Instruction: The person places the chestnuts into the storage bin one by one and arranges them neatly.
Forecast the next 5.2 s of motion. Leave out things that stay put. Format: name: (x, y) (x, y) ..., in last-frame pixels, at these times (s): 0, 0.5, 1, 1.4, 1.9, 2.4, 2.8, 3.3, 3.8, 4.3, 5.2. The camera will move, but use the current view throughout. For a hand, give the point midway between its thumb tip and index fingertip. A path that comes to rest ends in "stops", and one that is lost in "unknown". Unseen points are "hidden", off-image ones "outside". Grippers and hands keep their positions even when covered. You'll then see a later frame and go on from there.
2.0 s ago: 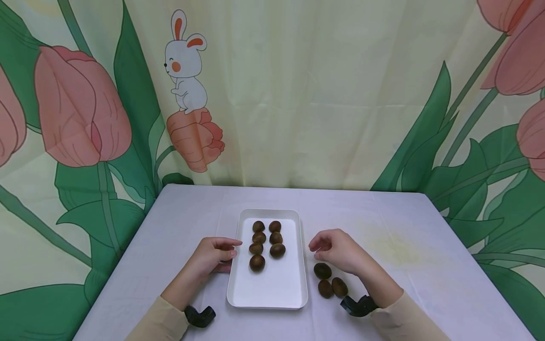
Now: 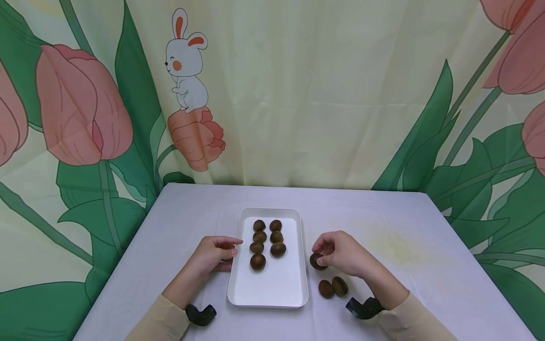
dark brown chestnut: (318, 260) (304, 258) (288, 260) (282, 261) stops
right hand: (319, 261) (305, 257) (289, 259) (281, 261) (277, 265) (278, 267) (279, 263) (288, 255) (307, 254) (325, 265) (341, 287)

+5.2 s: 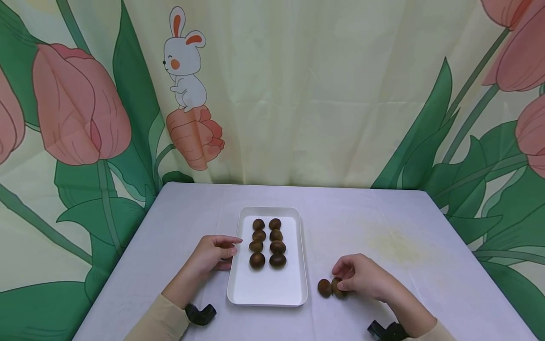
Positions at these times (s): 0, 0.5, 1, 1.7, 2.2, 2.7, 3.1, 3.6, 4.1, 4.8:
brown chestnut: (339, 287) (339, 286) (339, 280) (322, 266) (300, 267) (280, 270) (266, 277) (259, 282) (254, 284) (251, 283)
right hand: (340, 285) (340, 286) (340, 280) (323, 267) (300, 266) (280, 271) (266, 278) (258, 283) stops

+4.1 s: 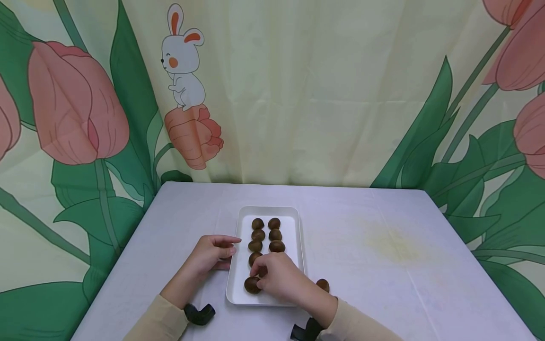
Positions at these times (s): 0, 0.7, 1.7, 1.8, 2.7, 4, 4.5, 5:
brown chestnut: (323, 286) (323, 286) (323, 286) (323, 286) (323, 286) (323, 290) (321, 280) (309, 272)
right hand: (257, 285) (254, 285) (267, 275) (269, 274) (306, 263) (327, 293) (325, 282) (312, 274)

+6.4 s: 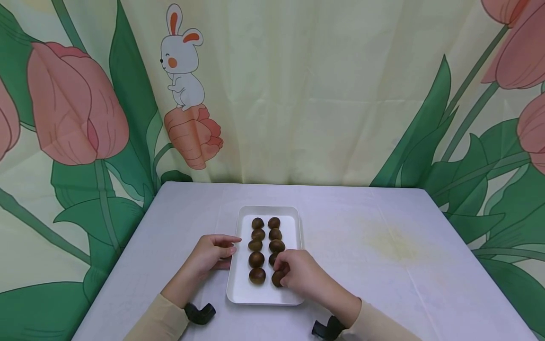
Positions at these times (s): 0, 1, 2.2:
right hand: (283, 280) (287, 272) (304, 242)

